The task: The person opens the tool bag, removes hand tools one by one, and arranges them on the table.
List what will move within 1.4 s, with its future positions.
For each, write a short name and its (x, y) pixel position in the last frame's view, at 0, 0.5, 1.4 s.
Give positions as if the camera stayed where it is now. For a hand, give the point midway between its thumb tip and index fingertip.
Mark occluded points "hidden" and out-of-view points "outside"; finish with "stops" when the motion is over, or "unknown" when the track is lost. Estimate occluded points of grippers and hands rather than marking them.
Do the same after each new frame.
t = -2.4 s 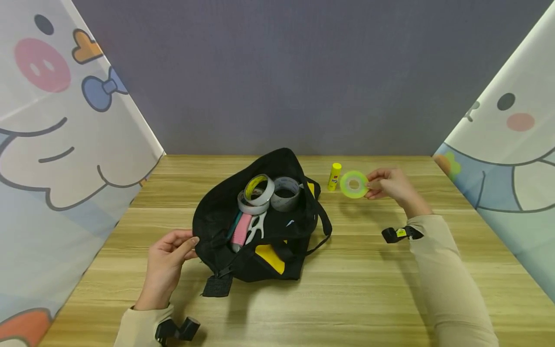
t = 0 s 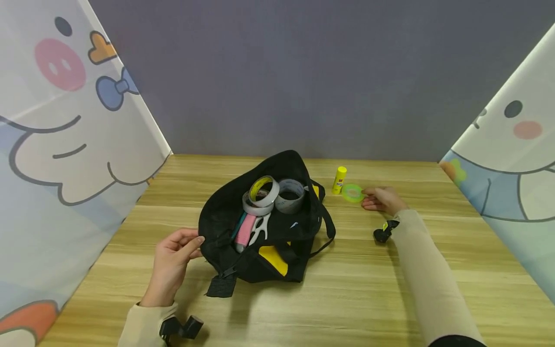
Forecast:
right hand: (365, 194) (372, 180) (334, 141)

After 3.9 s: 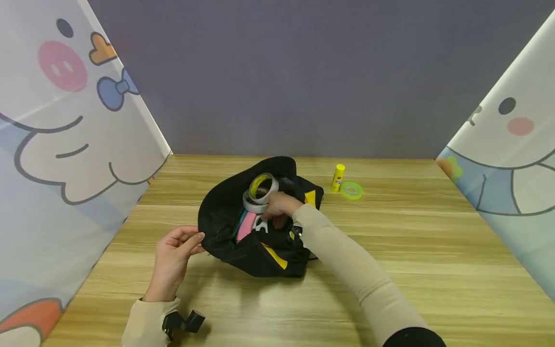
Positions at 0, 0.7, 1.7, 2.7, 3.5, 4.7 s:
white scissors: (261, 225) (262, 227) (262, 217) (273, 209) (279, 207) (331, 186)
right hand: (263, 222) (263, 223) (264, 215) (272, 204) (278, 202) (339, 186)

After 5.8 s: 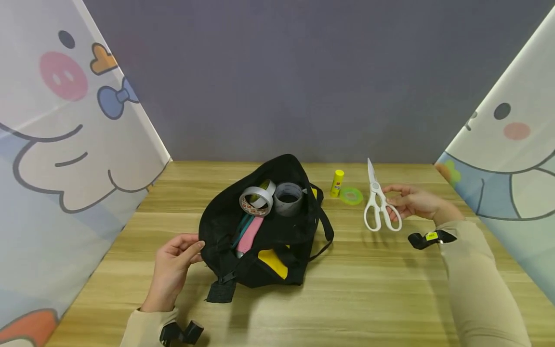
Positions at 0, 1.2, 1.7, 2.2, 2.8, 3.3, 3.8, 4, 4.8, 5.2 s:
white scissors: (377, 198) (371, 210) stops
right hand: (388, 199) (384, 216) (387, 217) (381, 194) (335, 171) (295, 167) (265, 176) (260, 184) (262, 196) (263, 197)

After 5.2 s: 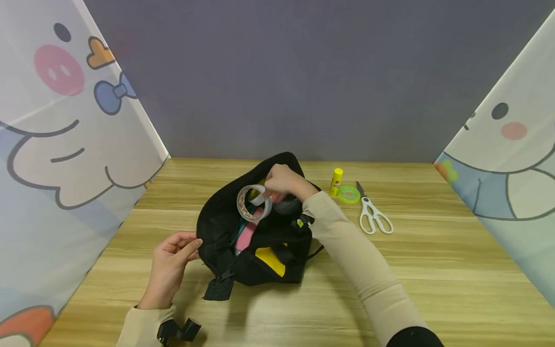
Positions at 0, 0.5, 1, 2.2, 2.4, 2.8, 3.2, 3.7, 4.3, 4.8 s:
white tape roll with red-patterned core: (254, 202) (257, 199) (276, 188) (349, 174) (355, 178) (370, 180) (380, 183) (384, 189) (384, 193) (384, 194)
right hand: (262, 196) (267, 189) (291, 177) (372, 170) (378, 174) (389, 183) (398, 189) (402, 195) (401, 203) (397, 192)

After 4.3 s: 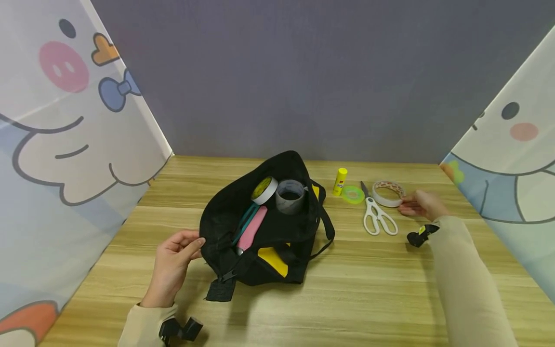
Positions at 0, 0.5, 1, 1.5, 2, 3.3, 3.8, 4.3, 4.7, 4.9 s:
right hand: (406, 204) (402, 193) (361, 167) (313, 159) (279, 161) (266, 193) (267, 195) (267, 194) (266, 192) (267, 189)

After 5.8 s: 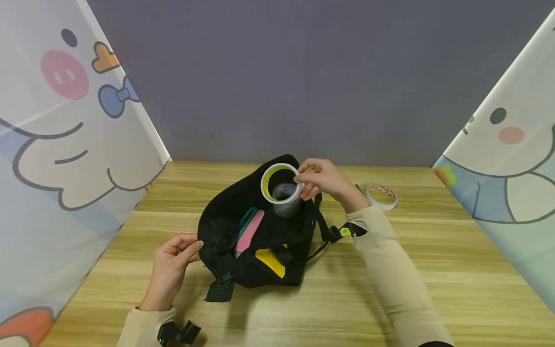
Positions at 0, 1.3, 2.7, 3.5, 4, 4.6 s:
white tape roll with yellow core: (282, 183) (361, 177) (416, 187) hidden hidden (413, 199)
right hand: (296, 178) (383, 182) (435, 196) unknown

